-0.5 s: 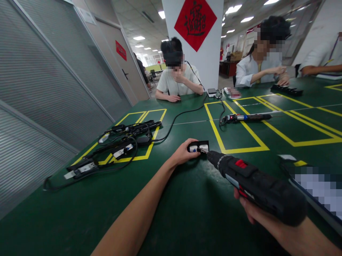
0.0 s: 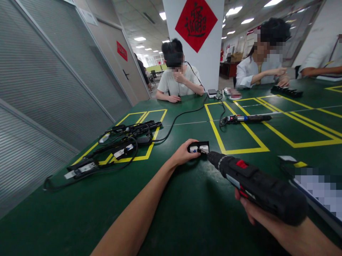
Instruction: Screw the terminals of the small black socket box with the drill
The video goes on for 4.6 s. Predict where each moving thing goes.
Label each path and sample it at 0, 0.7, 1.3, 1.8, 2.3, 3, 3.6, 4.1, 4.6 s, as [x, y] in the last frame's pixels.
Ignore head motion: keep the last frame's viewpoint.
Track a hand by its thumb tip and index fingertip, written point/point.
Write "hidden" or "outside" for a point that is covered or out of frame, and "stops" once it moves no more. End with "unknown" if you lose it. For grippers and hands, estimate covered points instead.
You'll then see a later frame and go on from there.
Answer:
right hand: [229, 200]/[233, 210] [231, 197]/[234, 210] [229, 200]/[237, 215] [229, 201]/[236, 217] [228, 201]/[236, 218] [234, 201]/[228, 199] [233, 191]/[228, 182] unknown

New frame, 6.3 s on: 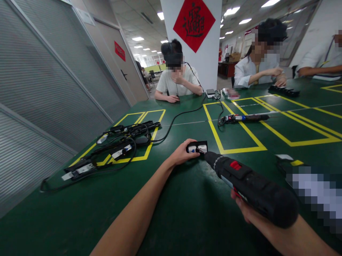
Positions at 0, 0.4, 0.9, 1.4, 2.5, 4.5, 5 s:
right hand: [225, 203]/[220, 194] [227, 198]/[221, 190] [227, 198]/[230, 211] [228, 200]/[224, 201] [227, 195]/[234, 211] unknown

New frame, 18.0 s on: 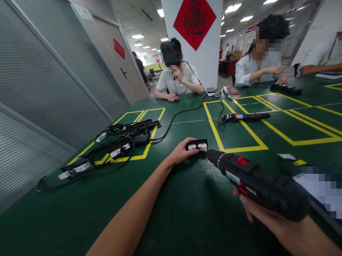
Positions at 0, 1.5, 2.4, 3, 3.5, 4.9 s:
right hand: [232, 188]/[237, 209] [231, 190]/[239, 217] [231, 188]/[238, 216] stops

